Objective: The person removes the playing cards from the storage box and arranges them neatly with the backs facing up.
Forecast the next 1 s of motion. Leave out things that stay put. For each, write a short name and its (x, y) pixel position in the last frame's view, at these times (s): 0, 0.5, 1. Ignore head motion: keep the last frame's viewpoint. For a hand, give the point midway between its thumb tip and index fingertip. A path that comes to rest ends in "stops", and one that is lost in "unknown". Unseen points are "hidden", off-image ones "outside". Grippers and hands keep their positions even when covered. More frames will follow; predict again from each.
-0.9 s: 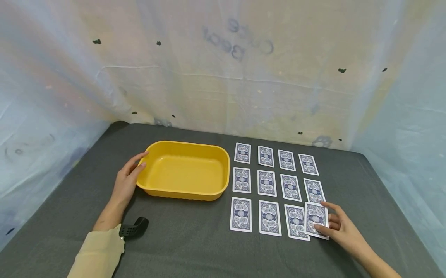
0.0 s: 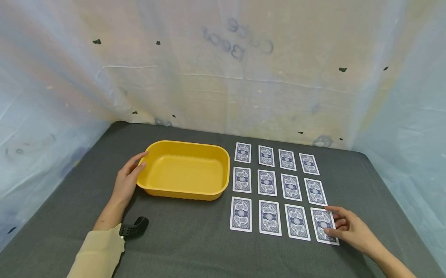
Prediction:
right hand: (323, 221) (323, 222) (324, 210)

